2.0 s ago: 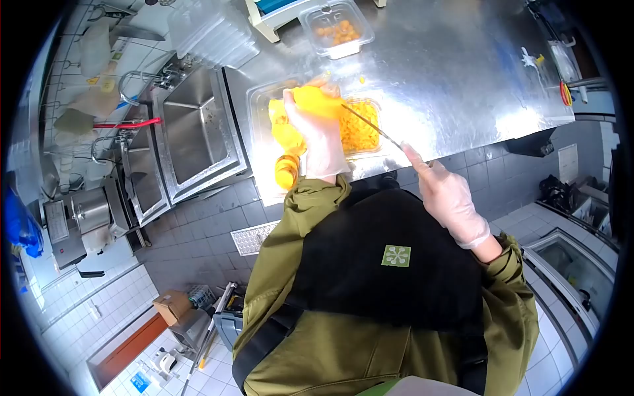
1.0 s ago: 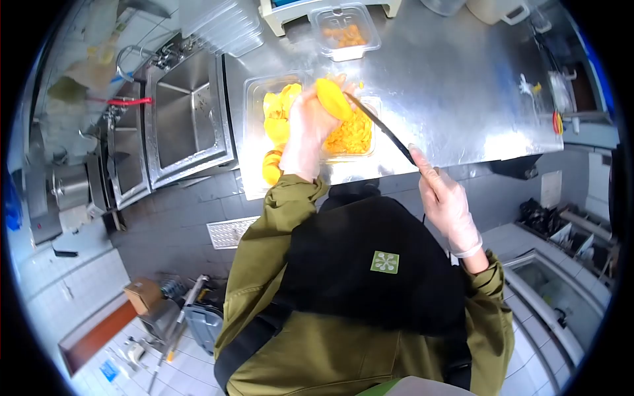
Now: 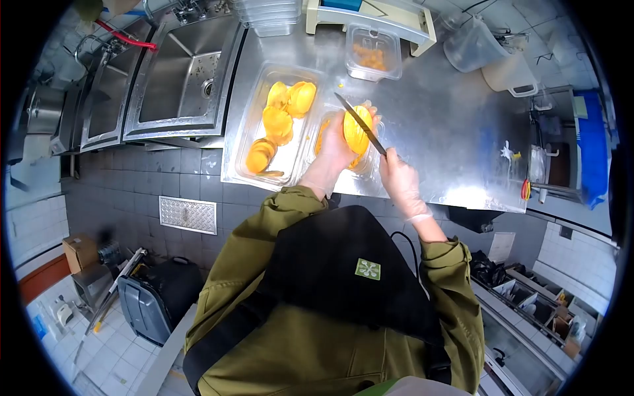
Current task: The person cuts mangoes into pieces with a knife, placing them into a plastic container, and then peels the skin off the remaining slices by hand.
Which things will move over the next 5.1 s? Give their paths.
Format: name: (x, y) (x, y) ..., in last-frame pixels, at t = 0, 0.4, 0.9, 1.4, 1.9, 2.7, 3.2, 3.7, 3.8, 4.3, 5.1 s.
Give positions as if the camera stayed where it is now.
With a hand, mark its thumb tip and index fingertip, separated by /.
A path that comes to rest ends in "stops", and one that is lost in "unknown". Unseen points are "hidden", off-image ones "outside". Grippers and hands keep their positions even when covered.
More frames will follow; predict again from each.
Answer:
black-handled kitchen knife: (369, 132) (367, 137) (365, 129) (367, 127) (368, 133) (388, 123) (384, 128) (383, 124) (393, 113) (370, 106) (388, 115)
large mango half: (358, 129) (358, 128) (360, 120) (370, 122) (365, 120) (370, 128) (366, 130) (365, 132) (363, 132) (359, 143) (371, 140)
left hand: (343, 108)/(366, 105) (344, 109)/(370, 105) (339, 100)/(368, 97) (348, 98)/(380, 93) (336, 97)/(373, 94) (360, 103)/(380, 103) (356, 104)/(377, 106) (353, 103)/(376, 108) (350, 102)/(373, 107) (365, 122)/(359, 125) (356, 134)/(367, 127)
right hand: (385, 159)/(389, 158) (380, 157)/(385, 156) (381, 155)/(386, 149) (379, 156)/(383, 151) (379, 162)/(384, 159) (398, 152)/(401, 151) (395, 152)/(399, 154) (386, 148)/(390, 146) (383, 140)/(385, 142) (367, 137)/(363, 134) (387, 134)/(386, 153)

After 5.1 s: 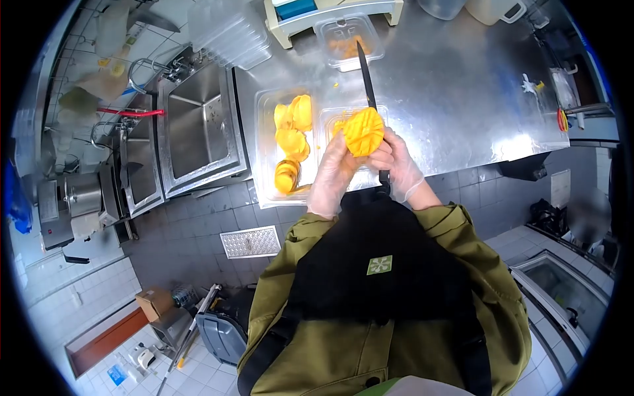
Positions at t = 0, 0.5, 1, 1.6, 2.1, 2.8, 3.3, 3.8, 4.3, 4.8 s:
black-handled kitchen knife: (371, 101) (347, 136) (347, 133) (348, 135) (359, 121) (353, 127) (354, 130) (372, 123) (346, 130) (338, 140)
large mango half: (364, 132) (337, 137) (346, 138) (346, 143) (348, 142) (348, 143) (348, 131) (351, 130) (346, 143) (334, 145)
left hand: (342, 134)/(356, 120) (329, 140)/(331, 139) (349, 146)/(347, 146) (346, 145)/(345, 140) (345, 150)/(342, 138) (346, 150)/(342, 135) (349, 135)/(345, 129) (355, 139)/(349, 133) (352, 150)/(349, 145) (335, 151)/(331, 138)
right hand: (379, 120)/(383, 138) (376, 159)/(363, 143) (375, 153)/(362, 137) (370, 156)/(360, 140) (375, 141)/(366, 126) (378, 151)/(366, 136) (375, 158)/(368, 139) (382, 151)/(380, 133) (361, 158)/(357, 137) (361, 164)/(352, 144)

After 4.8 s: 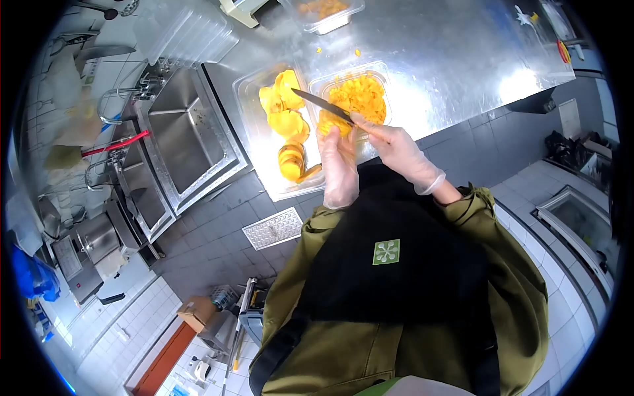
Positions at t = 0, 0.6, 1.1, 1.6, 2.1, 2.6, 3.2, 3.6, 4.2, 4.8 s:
black-handled kitchen knife: (338, 113) (339, 98) (355, 109) (341, 96) (353, 116) (353, 116) (350, 113) (343, 99) (347, 103) (344, 111)
large mango half: (335, 120) (338, 112) (347, 106) (349, 110) (355, 115) (357, 117) (357, 120) (357, 121) (357, 127) (351, 125)
left hand: (338, 127)/(329, 112) (342, 118)/(335, 102) (346, 112)/(334, 102) (359, 116)/(357, 124) (367, 119)/(365, 123) (363, 121)/(359, 121) (362, 127)/(358, 129) (363, 134)/(355, 136) (351, 140)/(346, 143) (350, 149)/(333, 128)
right hand: (371, 134)/(355, 114) (378, 114)/(358, 99) (398, 106)/(373, 99) (386, 95)/(361, 89) (395, 102)/(370, 102) (397, 103)/(368, 103) (392, 103)/(365, 101) (388, 97)/(365, 92) (395, 100)/(371, 99) (386, 105)/(362, 102)

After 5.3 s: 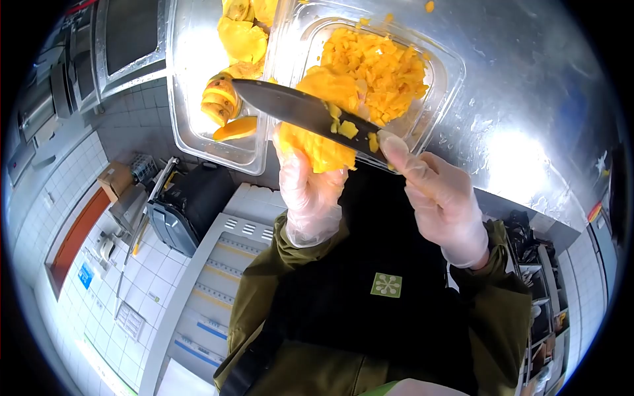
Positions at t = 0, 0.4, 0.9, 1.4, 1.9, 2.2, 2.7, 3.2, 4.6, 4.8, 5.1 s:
black-handled kitchen knife: (335, 124) (344, 105) (346, 104) (343, 102) (353, 93) (369, 64) (424, 57) (352, 128) (365, 101) (355, 116) (346, 90)
large mango half: (319, 124) (330, 134) (329, 141) (325, 136) (311, 133) (322, 145) (359, 101) (329, 103) (333, 121) (330, 120) (341, 126)
left hand: (285, 151)/(292, 108) (305, 167)/(302, 141) (310, 172)/(299, 155) (306, 166)/(293, 156) (272, 163)/(280, 142) (274, 148)/(289, 136) (359, 132)/(354, 92) (317, 127)/(322, 96) (334, 135)/(334, 94) (331, 134)/(330, 79) (345, 149)/(333, 94)
right hand: (410, 174)/(389, 138) (410, 165)/(398, 130) (423, 156)/(398, 121) (427, 153)/(396, 118) (435, 153)/(409, 114) (414, 148)/(397, 107) (399, 129)/(389, 124) (428, 173)/(409, 140) (432, 156)/(416, 119) (423, 163)/(407, 130) (410, 143)/(399, 107)

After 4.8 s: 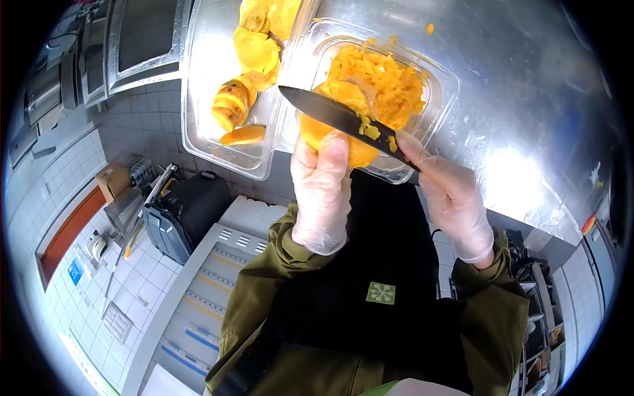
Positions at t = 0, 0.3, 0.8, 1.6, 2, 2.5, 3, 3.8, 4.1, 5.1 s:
black-handled kitchen knife: (359, 126) (352, 101) (363, 116) (377, 132) (362, 121) (360, 126) (369, 135) (356, 134) (337, 128) (371, 115)
large mango half: (339, 125) (347, 131) (339, 134) (340, 124) (356, 122) (347, 142) (347, 150) (341, 143) (348, 149) (254, 38)
left hand: (340, 135)/(339, 90) (351, 150)/(341, 103) (339, 149)/(329, 98) (342, 134)/(334, 81) (363, 141)/(362, 116) (342, 145)/(344, 115) (346, 159)/(353, 117) (340, 158)/(344, 104) (350, 164)/(348, 123) (242, 52)/(225, 55)
right hand: (419, 171)/(405, 140) (408, 152)/(399, 118) (421, 167)/(405, 136) (439, 165)/(424, 139) (432, 163)/(408, 130) (423, 165)/(406, 133) (427, 176)/(411, 149) (419, 170)/(396, 141) (403, 168)/(378, 138) (428, 167)/(415, 131)

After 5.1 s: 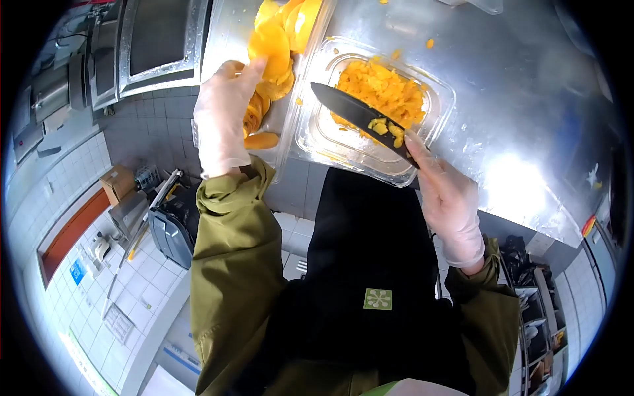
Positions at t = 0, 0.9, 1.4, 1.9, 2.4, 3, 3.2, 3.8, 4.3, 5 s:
black-handled kitchen knife: (376, 125) (496, 159) (400, 136) (415, 125) stops
small mango slice with skin: (259, 142) (259, 142) (255, 137) (250, 131) (203, 141) (218, 129) (238, 117) (249, 102) (238, 97) (259, 88)
left hand: (260, 64)/(242, 66) (370, 121)/(368, 105) (257, 140)/(259, 143) (233, 134)/(230, 121) (178, 149)/(184, 133) (192, 139)/(195, 125) (211, 130)/(214, 114) (224, 99)/(231, 98) (221, 92)/(233, 96) (216, 82)/(229, 67)
right hand: (428, 170)/(415, 139) (511, 209)/(533, 167) (424, 156)/(415, 133) (328, 157)/(323, 103) (187, 152)/(196, 121) (215, 134)/(220, 114) (239, 116)/(240, 98) (238, 101)/(238, 82) (237, 106)/(237, 88) (259, 93)/(259, 73)

